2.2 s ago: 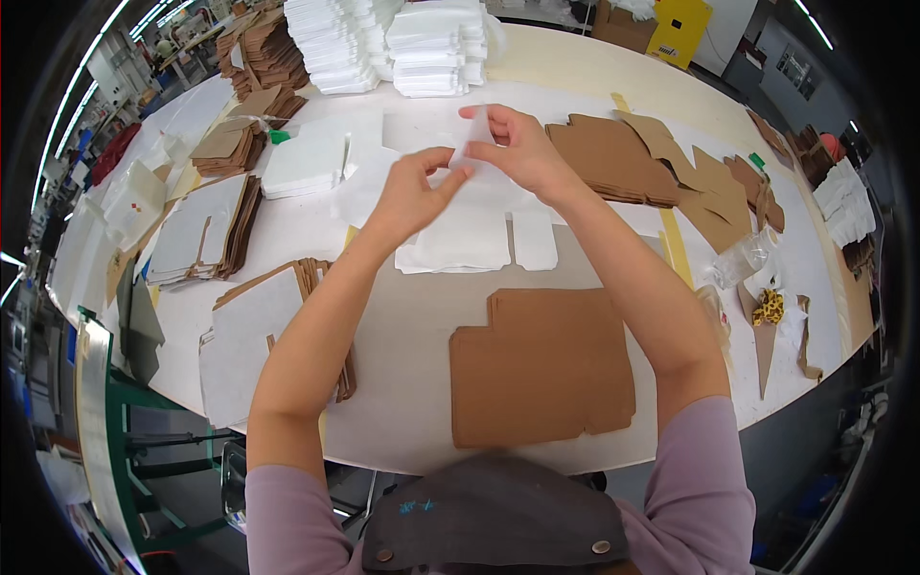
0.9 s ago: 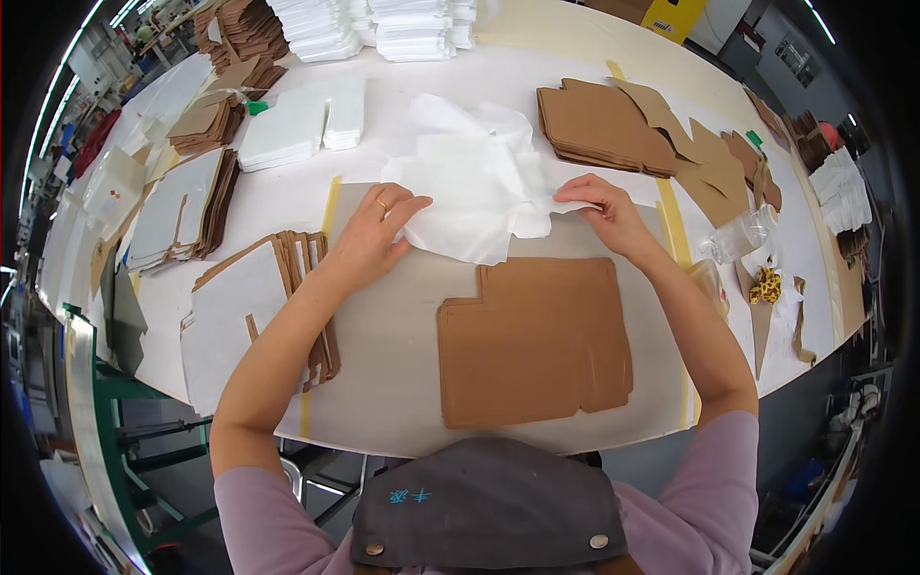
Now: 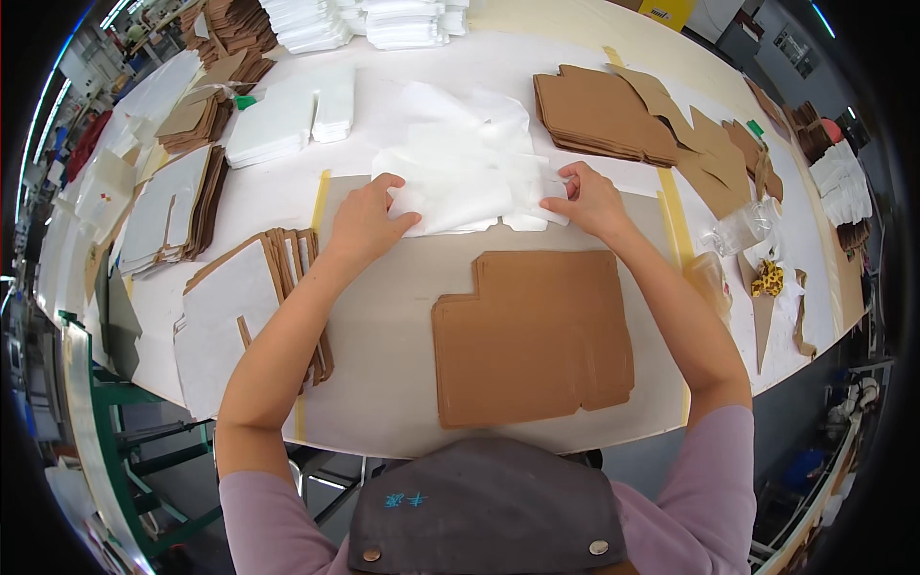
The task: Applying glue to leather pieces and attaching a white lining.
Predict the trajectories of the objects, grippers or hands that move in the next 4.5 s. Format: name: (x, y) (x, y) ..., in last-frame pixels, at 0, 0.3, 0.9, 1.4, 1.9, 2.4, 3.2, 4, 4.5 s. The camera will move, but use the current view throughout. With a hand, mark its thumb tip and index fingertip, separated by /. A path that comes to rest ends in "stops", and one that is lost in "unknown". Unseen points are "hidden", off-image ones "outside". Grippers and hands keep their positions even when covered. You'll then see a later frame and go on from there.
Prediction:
white lining sheet: (471, 190) (466, 188) (463, 190) (463, 189) (469, 181) (533, 321) (532, 307) (533, 306) (524, 310)
left hand: (415, 220)/(394, 191) (410, 217)/(386, 176) (406, 232)/(388, 199) (412, 223)/(376, 200) (417, 208)/(396, 176) (453, 355)/(472, 343) (461, 337)/(466, 317) (456, 339)/(458, 318) (450, 342)/(454, 319)
right hand: (544, 206)/(562, 177) (540, 205)/(556, 173) (538, 177)/(544, 164) (548, 198)/(549, 153) (566, 197)/(556, 189) (628, 328)/(619, 304) (616, 315)/(607, 290) (611, 314)/(600, 293) (617, 313)/(607, 290)

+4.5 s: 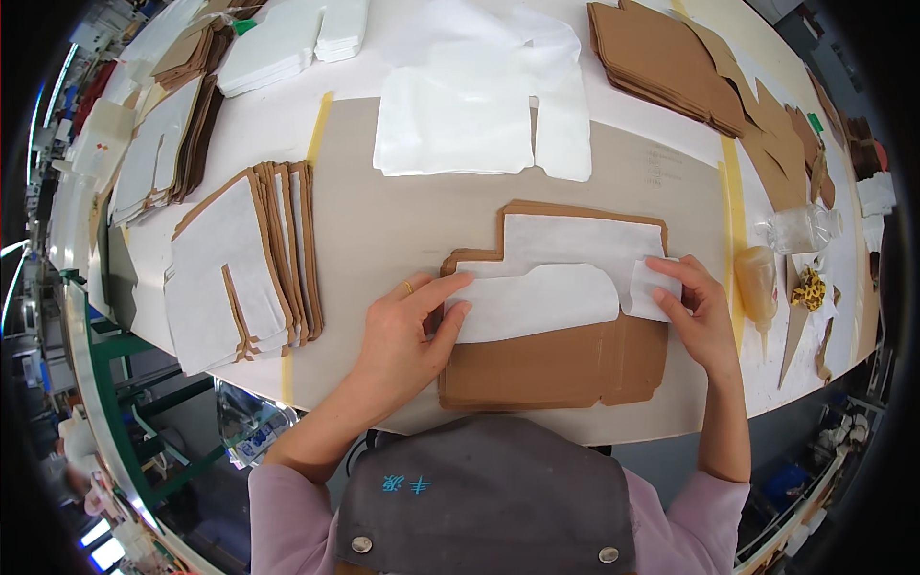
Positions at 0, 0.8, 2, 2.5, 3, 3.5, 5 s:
white lining sheet: (553, 276) (564, 271) (598, 290) (597, 299) (582, 280) (546, 299) (555, 306)
brown leather piece: (553, 348) (553, 348) (553, 348) (553, 348) (553, 348) (553, 348) (600, 327)
left hand: (461, 306)/(468, 279) (516, 296)/(528, 250) (618, 263)/(649, 240) (625, 282)/(650, 242) (573, 319)/(581, 257) (453, 381)/(515, 337) (553, 293)/(562, 210)
right hand: (657, 296)/(651, 266) (657, 296)/(652, 268) (659, 375)/(643, 363) (652, 379)/(641, 364) (619, 353)/(639, 289) (576, 393)/(568, 328) (652, 223)/(652, 213)

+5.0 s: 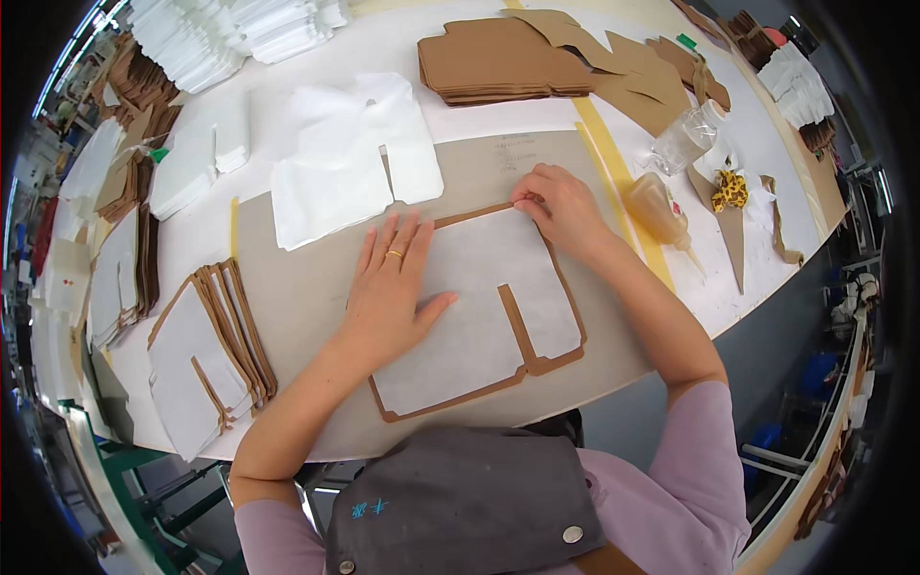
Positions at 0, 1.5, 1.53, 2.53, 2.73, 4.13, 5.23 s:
white lining sheet: (467, 309) (193, 369) stops
brown leather piece: (510, 310) (221, 351) stops
brown leather piece: (496, 57) (452, 311) (453, 309) (463, 309) stops
glue squeeze bottle: (658, 211) (646, 210) (644, 204) (637, 255) (635, 254) (499, 270) (643, 167)
left hand: (451, 297)/(427, 226) (345, 343)/(330, 303) (370, 341)/(358, 299) (367, 307)/(365, 279) (363, 307)/(363, 280) (339, 281)/(337, 258) (323, 267)/(325, 252)
right hand: (523, 202)/(519, 194) (647, 205)/(658, 184) (645, 207)/(653, 184) (637, 266)/(653, 247) (638, 264)/(652, 245) (503, 298)/(519, 244) (664, 165)/(644, 154)

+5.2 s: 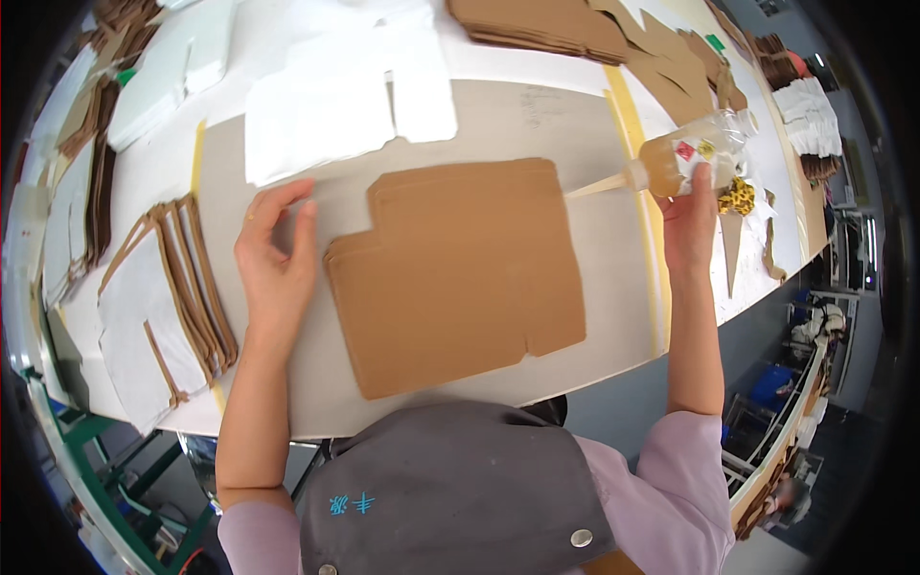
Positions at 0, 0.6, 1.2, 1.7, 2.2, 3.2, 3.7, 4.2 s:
glue squeeze bottle: (684, 160) (665, 164) (684, 315) (660, 235) (657, 270) (644, 353) (521, 348) (664, 229)
left hand: (304, 206)/(308, 187) (294, 197)/(298, 182) (296, 193)/(301, 176) (296, 199)/(301, 184) (302, 199)/(307, 187) (302, 191)/(308, 177) (318, 189)/(322, 173) (351, 214)/(358, 195)
right hand: (702, 164)/(680, 146) (676, 167)/(665, 145) (689, 335)/(700, 293) (672, 261)/(676, 208) (668, 285)/(667, 243) (638, 380)/(655, 319) (516, 390)/(535, 313) (656, 235)/(674, 201)

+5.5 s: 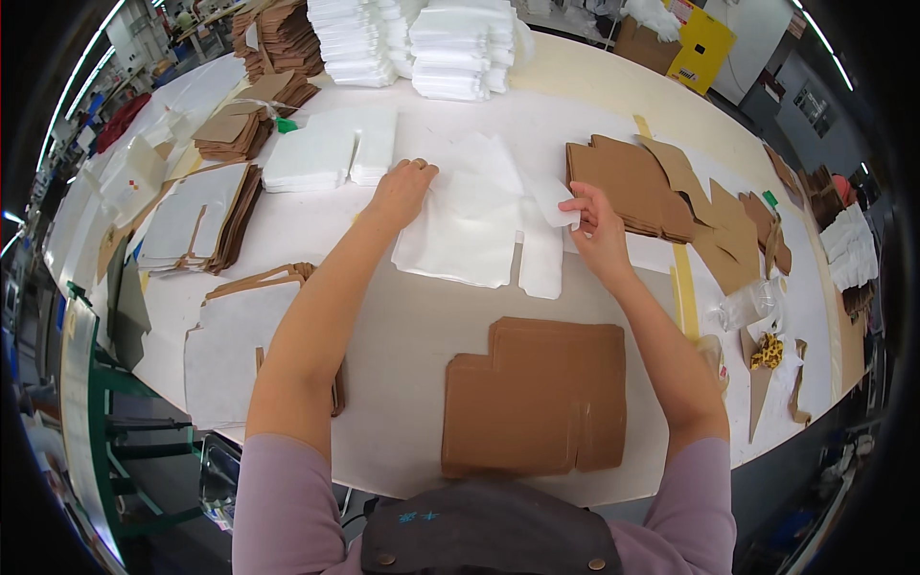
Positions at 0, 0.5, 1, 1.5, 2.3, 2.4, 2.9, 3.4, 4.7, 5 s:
white lining sheet: (489, 187) (493, 197) (500, 199) (494, 208) (507, 261) (510, 262) (504, 250) (489, 250) (506, 256) (507, 254)
left hand: (416, 181)/(431, 176) (423, 193)/(434, 186) (438, 188)/(446, 186) (432, 197)/(436, 194) (435, 268)/(441, 258) (437, 269)/(435, 260) (448, 246)/(444, 229) (448, 251)/(445, 230) (452, 282)/(449, 266) (446, 276)/(444, 258)
right hand: (571, 219)/(572, 191) (585, 225)/(579, 214) (569, 228)/(567, 224) (564, 231)/(562, 229) (597, 278)/(581, 269) (598, 276)/(587, 266) (571, 246)/(583, 224) (524, 264)/(538, 252) (586, 248)/(583, 229) (592, 237)/(593, 218)

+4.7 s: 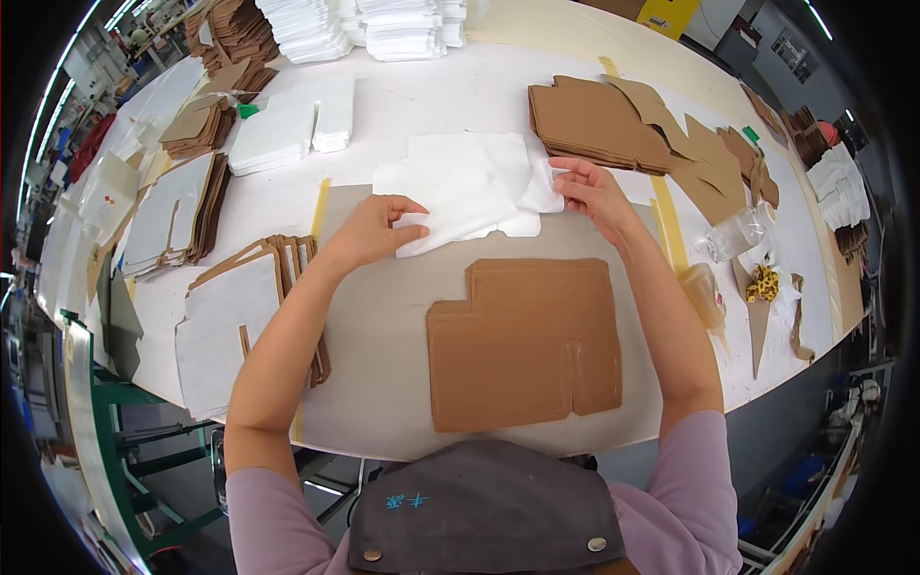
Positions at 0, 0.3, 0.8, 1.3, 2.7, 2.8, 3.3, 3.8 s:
white lining sheet: (474, 201) (475, 199) (474, 201) (476, 188) (539, 331) (537, 304) (524, 319) (521, 324)
left hand: (423, 234)/(419, 220) (416, 229)/(413, 213) (421, 228)/(414, 205) (439, 233)/(413, 208) (442, 365)/(466, 351) (440, 332)/(465, 317) (448, 347)/(458, 331) (447, 351)/(458, 333)
right hand: (557, 186)/(553, 168) (562, 174)/(562, 156) (551, 193)/(553, 177) (552, 196)/(563, 192) (635, 346)/(638, 304) (639, 321)/(645, 278) (611, 338)/(604, 299) (610, 342)/(601, 306)

